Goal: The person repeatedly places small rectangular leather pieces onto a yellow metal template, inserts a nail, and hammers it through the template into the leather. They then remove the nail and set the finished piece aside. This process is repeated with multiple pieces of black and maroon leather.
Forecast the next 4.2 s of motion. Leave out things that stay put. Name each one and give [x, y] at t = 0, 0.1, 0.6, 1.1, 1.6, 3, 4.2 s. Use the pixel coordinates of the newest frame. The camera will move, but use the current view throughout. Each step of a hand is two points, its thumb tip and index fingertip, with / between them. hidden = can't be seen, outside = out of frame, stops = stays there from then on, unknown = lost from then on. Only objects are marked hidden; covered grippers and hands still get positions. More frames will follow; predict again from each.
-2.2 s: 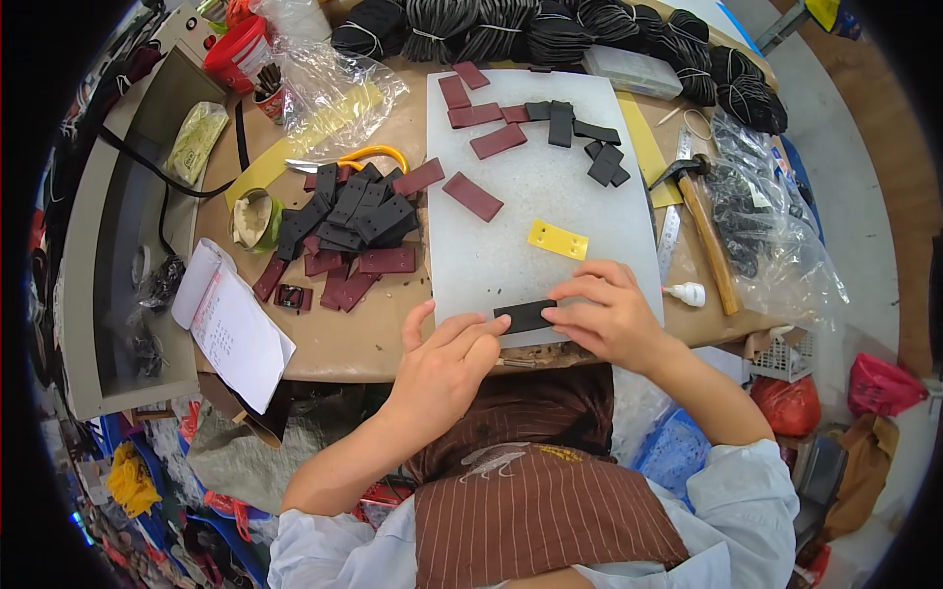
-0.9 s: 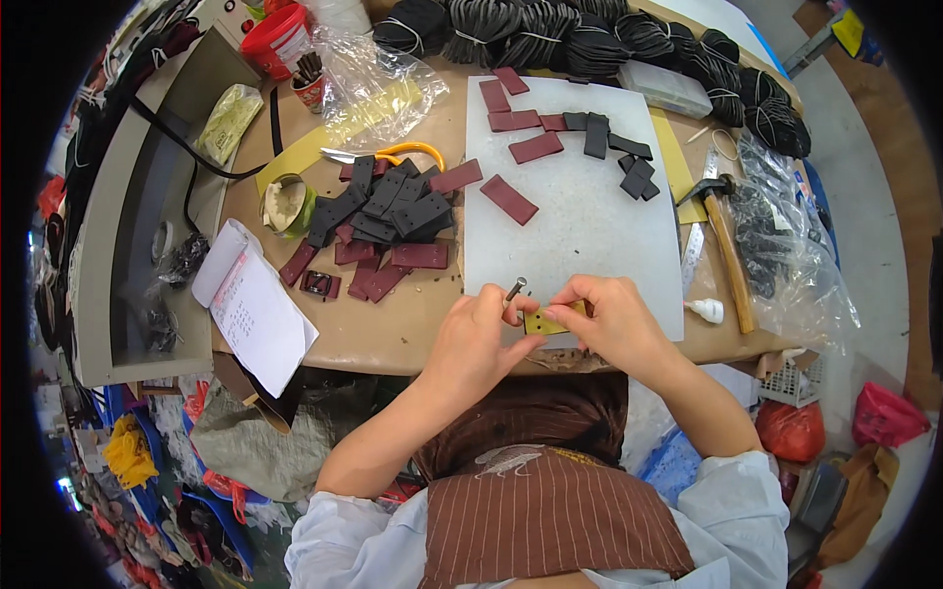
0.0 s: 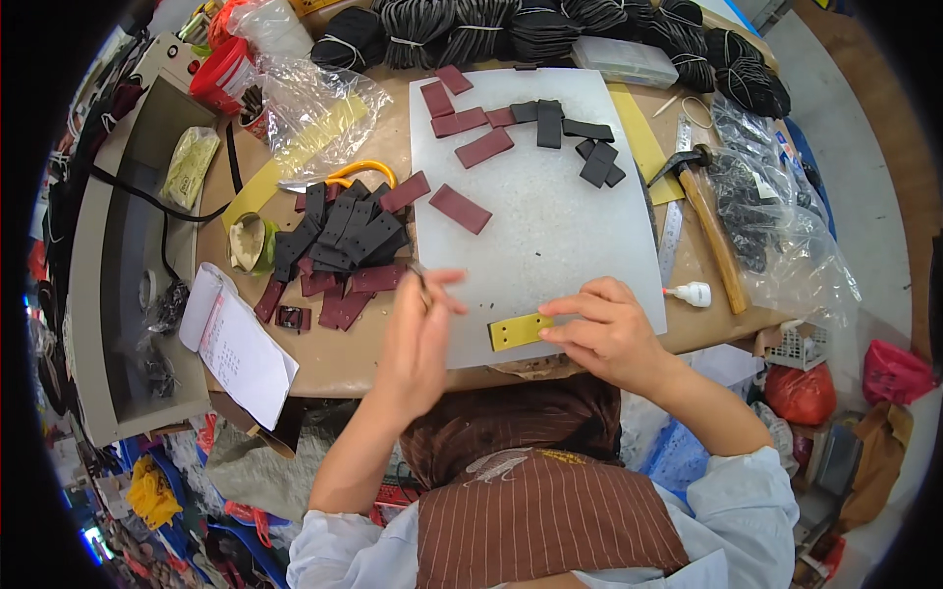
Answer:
yellow template with holes: [520, 330] [524, 326] [540, 312] stops
wooden-handled claw hammer: [707, 221] [707, 221] [696, 202] [680, 295] [736, 258] [618, 327] [917, 239]
nail-like metal punch: [421, 286] [435, 264] [533, 283] [551, 299] [568, 315] [483, 271] [510, 311]
left hand: [466, 314]/[455, 305] [462, 295]/[474, 292] [539, 305]/[536, 302] [559, 314]/[547, 308] [558, 332]/[542, 324] [517, 294]/[519, 284] [518, 325]/[505, 322]
right hand: [561, 344]/[554, 336] [564, 342]/[555, 334] [680, 219]/[685, 196] [743, 290]/[740, 291] [800, 287]/[782, 279] [629, 351]/[659, 337] unknown

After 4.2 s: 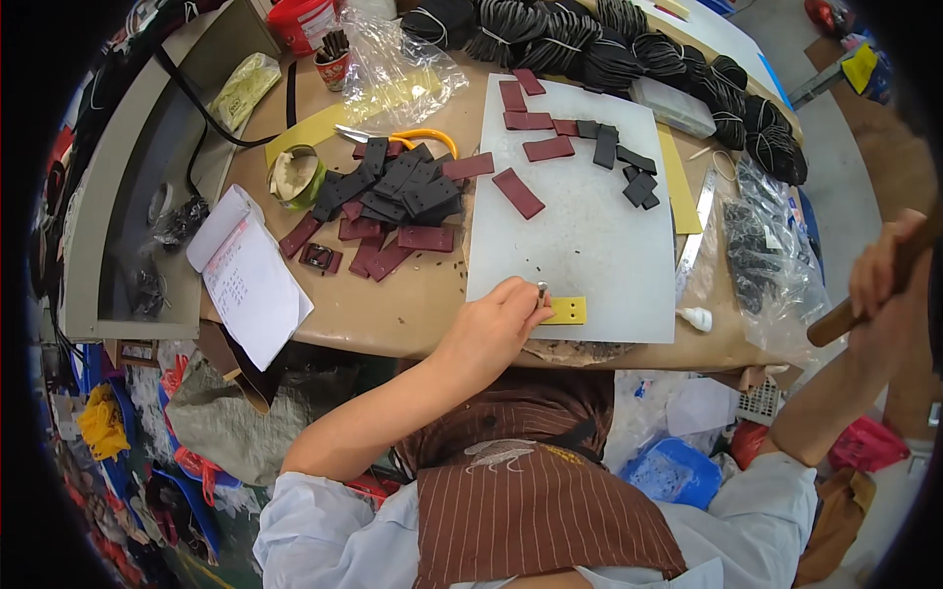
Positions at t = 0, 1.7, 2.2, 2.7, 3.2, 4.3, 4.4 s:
wooden-handled claw hammer: [891, 272] hidden hidden hidden hidden [722, 267] [722, 267]
nail-like metal punch: [541, 294] [516, 276] [513, 285] [521, 272] [528, 271] hidden hidden
left hand: [545, 310]/[535, 304] [525, 305]/[515, 265] [538, 307]/[529, 263] [533, 295]/[512, 281] [537, 294]/[524, 270] [482, 235]/[476, 184] [457, 204]/[449, 155]
right hand: [905, 245]/[868, 231] [565, 98]/[592, 110] [603, 89]/[609, 93] [563, 101]/[597, 111] [569, 111]/[586, 113] [521, 145]/[512, 129] [551, 164]/[539, 142]

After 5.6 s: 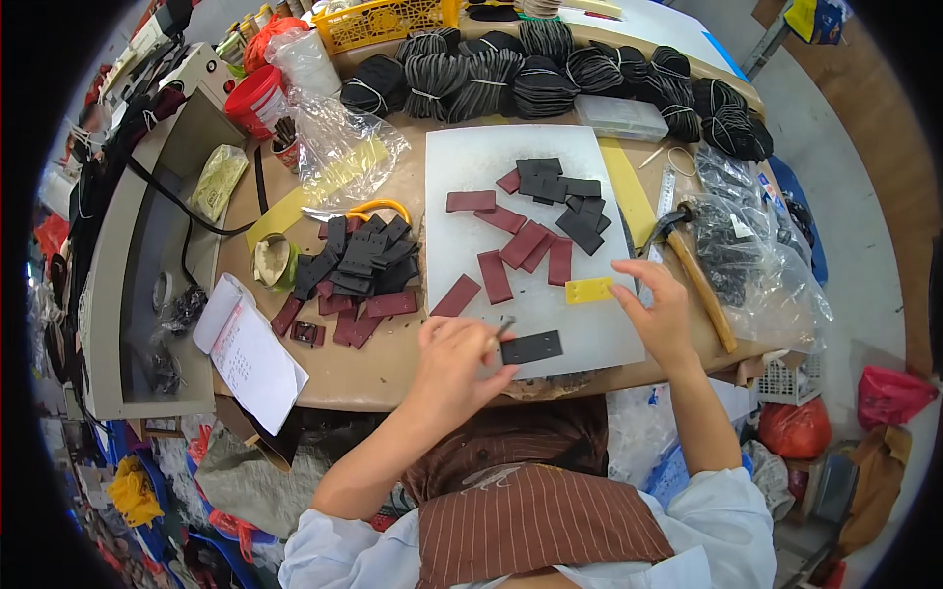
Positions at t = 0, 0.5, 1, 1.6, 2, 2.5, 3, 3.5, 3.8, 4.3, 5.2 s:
yellow template with holes: [589, 290] [590, 294] [590, 294] [590, 294] [590, 294] [590, 294] [590, 294] [584, 279] [533, 349] stops
nail-like metal punch: [502, 328] [423, 283] [524, 348] [502, 338] [483, 334] [494, 330] [501, 329] [498, 321] [502, 327] [497, 335] [490, 333]
black leather piece: [530, 348] [466, 332] [405, 317] stops
maroon leather piece: [455, 297] [455, 297] [546, 356] [536, 348] [538, 358] hidden hidden hidden hidden hidden hidden
maroon leather piece: [523, 244] [523, 244] [524, 257] [517, 262] [537, 348] [533, 349] [532, 349] [535, 348] hidden hidden hidden
black leather piece: [579, 231] [589, 235] [589, 243] [590, 252] stops
left hand: [501, 362]/[479, 352] [446, 323]/[414, 321] [523, 379]/[514, 358] [510, 370]/[499, 343] [512, 375]/[474, 360] [509, 369]/[486, 351] [509, 366]/[492, 347] [512, 364]/[486, 348] [514, 369]/[487, 349] [515, 368]/[485, 350] [506, 369]/[478, 352]
right hand: [613, 291]/[617, 267] [603, 259]/[608, 238] [552, 258]/[540, 240] [551, 269]/[543, 252] [568, 363]/[567, 332] [557, 364]/[552, 335] [565, 369]/[559, 347] [588, 298]/[589, 291] [534, 343]/[539, 341] [532, 344]/[542, 347] [562, 368]/[561, 350]

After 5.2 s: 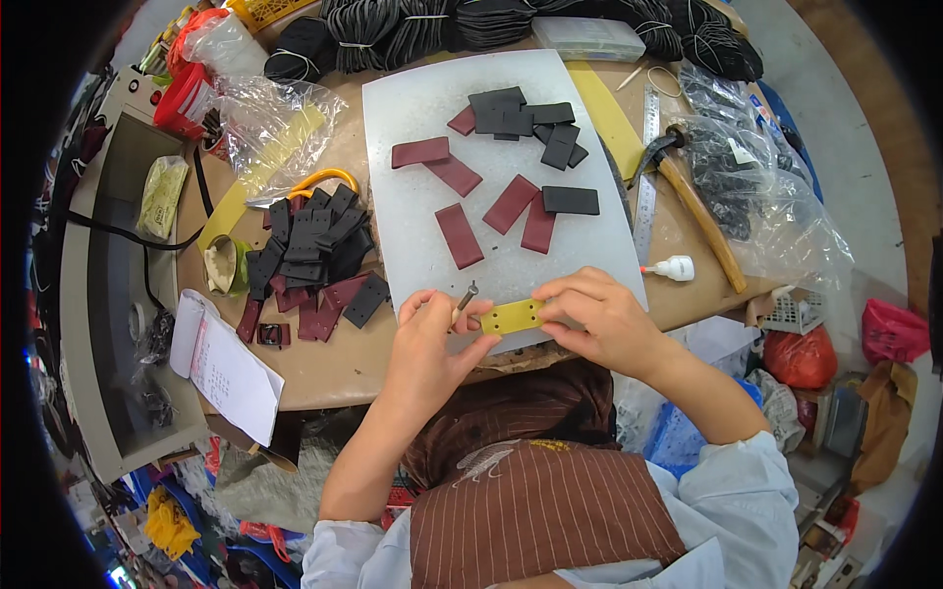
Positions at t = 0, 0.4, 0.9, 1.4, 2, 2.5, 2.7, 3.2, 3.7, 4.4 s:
yellow template with holes: [511, 317] [515, 315] [517, 316] [532, 309] [545, 313] stops
wooden-handled claw hammer: [697, 203] [697, 203] [697, 203] [697, 203] [874, 171] hidden hidden [660, 275] [600, 314] [922, 239]
nail-like metal punch: [464, 300] [463, 295] [466, 301] [521, 281] [555, 281] [538, 280] [528, 279] [524, 275] [487, 288] [501, 297]
left hand: [489, 338]/[453, 326] [488, 335]/[459, 320] [477, 324]/[463, 313] [523, 293]/[519, 287] [549, 303]/[535, 296] [548, 301]/[525, 300] [546, 303]/[525, 302] [549, 295]/[513, 290] [500, 302]/[491, 302] [514, 315]/[495, 311]
right hand: [552, 329]/[548, 310] [551, 328]/[543, 293] [556, 337]/[532, 325] [572, 307]/[552, 294] [813, 205]/[778, 213] unknown

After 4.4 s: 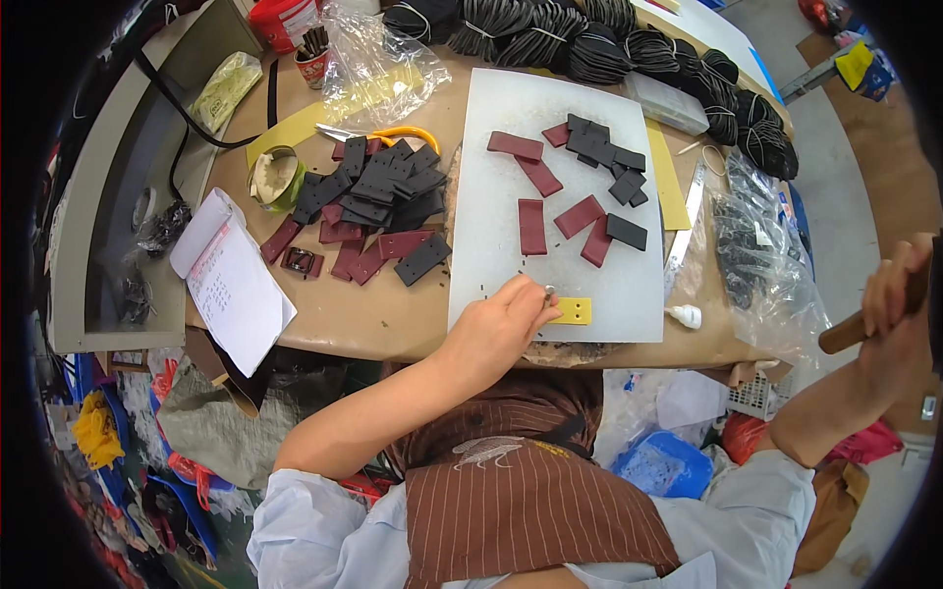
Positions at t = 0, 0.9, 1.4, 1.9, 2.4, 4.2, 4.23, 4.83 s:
yellow template with holes: [567, 311] [545, 302] [631, 263] stops
wooden-handled claw hammer: [891, 302] [708, 269] stops
nail-like metal punch: [548, 293] [521, 286] [526, 201] [385, 203] [519, 257] hidden hidden hidden
maroon leather piece: hidden [521, 303] [429, 212] stops
maroon leather piece: [532, 227] [532, 227] [529, 216] [450, 197] [537, 287] hidden hidden hidden
maroon leather piece: [579, 216] [579, 216] [577, 215] [558, 217] [584, 275] hidden hidden hidden
left hand: [554, 312]/[540, 303] [517, 317]/[514, 283] [533, 251]/[512, 234] [438, 229]/[404, 222] [514, 308]/[499, 283] [554, 282]/[544, 231] [563, 291]/[555, 241] [493, 283]/[480, 253]

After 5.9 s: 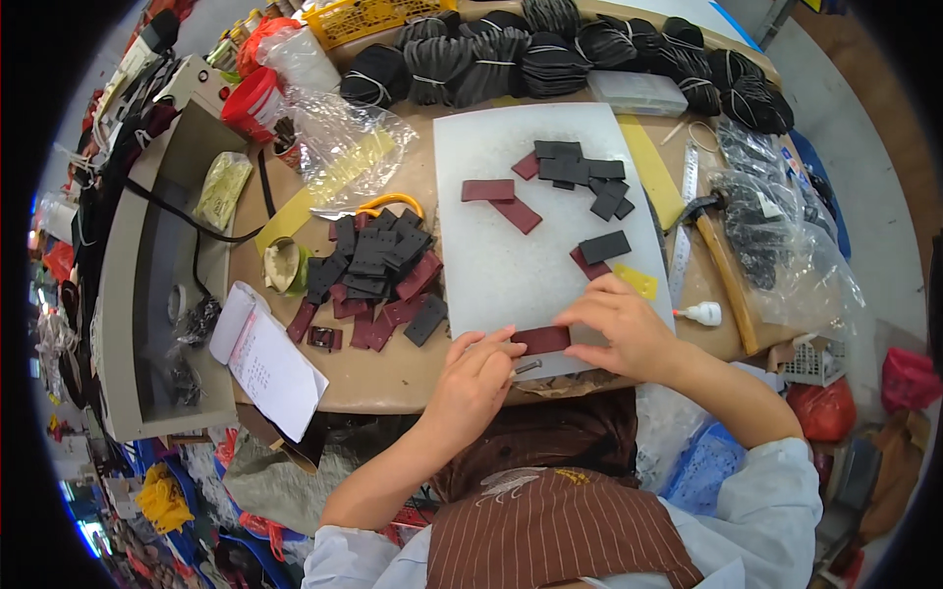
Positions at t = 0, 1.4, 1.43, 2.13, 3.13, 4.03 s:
yellow template with holes: [635, 281] [547, 337] [545, 339] [538, 343] [549, 336] [564, 336]
wooden-handled claw hammer: [722, 265] [722, 265] [722, 265] [722, 265] [722, 265] [652, 321]
nail-like metal punch: [526, 367] [479, 329] [484, 327] [484, 331] [535, 298] hidden
left hand: [502, 370]/[507, 369] [513, 365]/[478, 361] [519, 364]/[482, 360] [515, 363]/[486, 353] [544, 317]/[548, 310] [564, 325]/[554, 317]
right hand: [577, 352]/[566, 323] [538, 336]/[547, 332] [538, 336]/[547, 333] [584, 349]/[577, 335] [573, 355]/[565, 343] [710, 303]/[703, 293]

